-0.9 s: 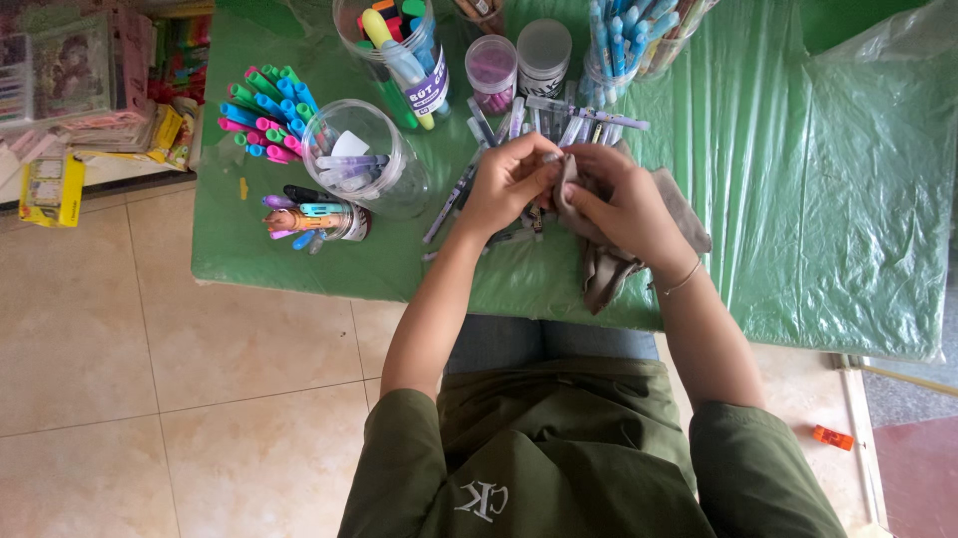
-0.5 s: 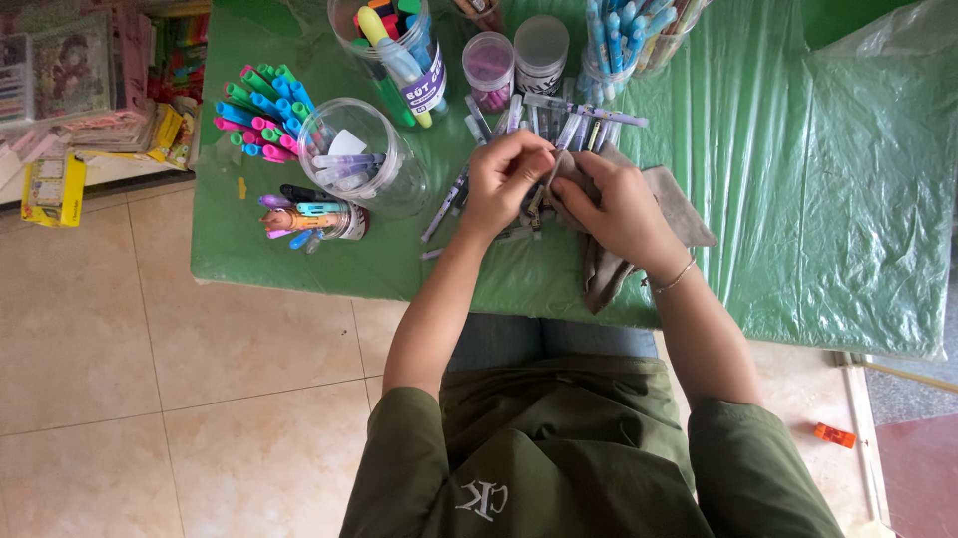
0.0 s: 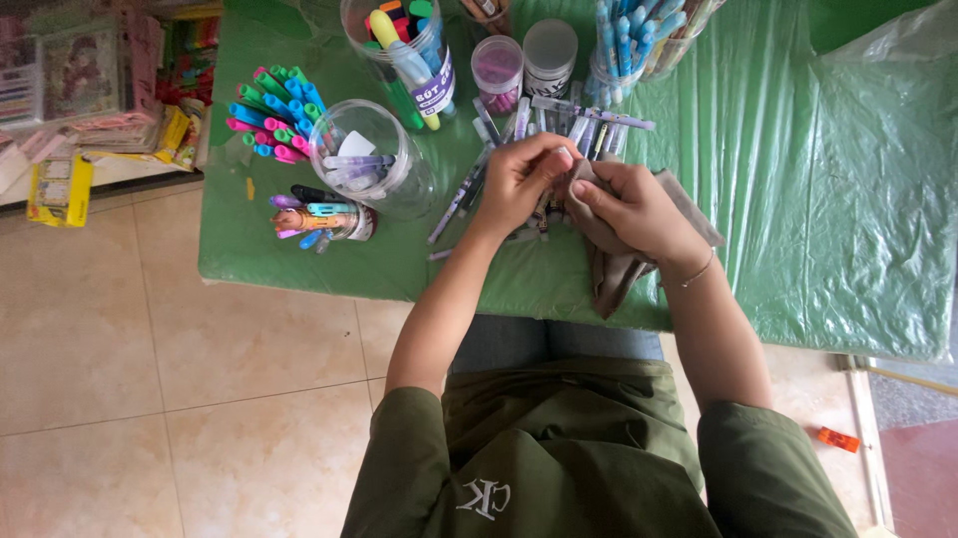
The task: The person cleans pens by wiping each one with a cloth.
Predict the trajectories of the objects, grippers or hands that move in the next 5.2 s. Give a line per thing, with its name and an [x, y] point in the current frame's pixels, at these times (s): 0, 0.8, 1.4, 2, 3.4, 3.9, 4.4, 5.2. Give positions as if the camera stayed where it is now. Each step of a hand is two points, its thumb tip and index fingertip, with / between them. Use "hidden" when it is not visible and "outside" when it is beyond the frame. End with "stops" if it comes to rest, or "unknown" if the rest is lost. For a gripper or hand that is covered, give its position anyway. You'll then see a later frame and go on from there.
brown-grey cloth: [624, 247] [629, 248] [635, 247] [614, 234] [482, 225] [527, 202] [645, 225] [624, 228]
translucent lilac pen: [570, 161] [564, 163] [573, 157] [509, 163] [383, 143] [418, 87] [632, 140] [611, 164]
left hand: [566, 159]/[577, 157] [549, 169]/[569, 149] [564, 151]/[557, 155] [460, 99]/[469, 92] [375, 135]/[389, 131] [386, 97]/[379, 76] [617, 160]/[637, 126] [593, 176]/[607, 150]
right hand: [574, 187]/[581, 195] [574, 193]/[578, 202] [572, 181]/[585, 188] [610, 178]/[599, 197] [393, 171]/[379, 129] [497, 112]/[496, 99] [661, 145]/[650, 148] [614, 171]/[614, 182]

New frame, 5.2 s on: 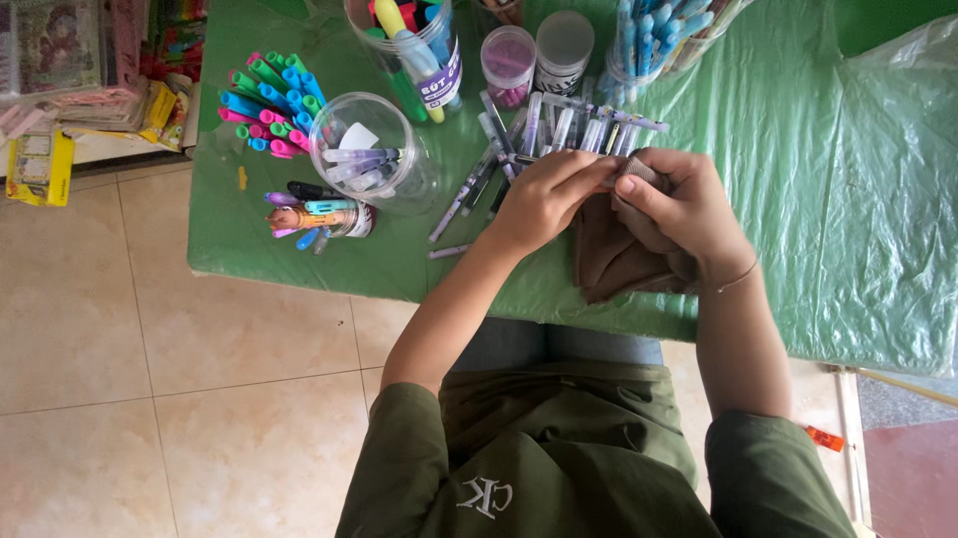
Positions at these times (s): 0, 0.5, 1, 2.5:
translucent lilac pen: [617, 175] [602, 168] [596, 172] [590, 174]
left hand: [597, 186]/[614, 161] [592, 176]/[599, 146] [597, 188]/[595, 165] [589, 175]/[599, 165]
right hand: [620, 183]/[619, 193] [619, 186]/[613, 182] [611, 175]/[610, 139] [584, 190]/[578, 210]

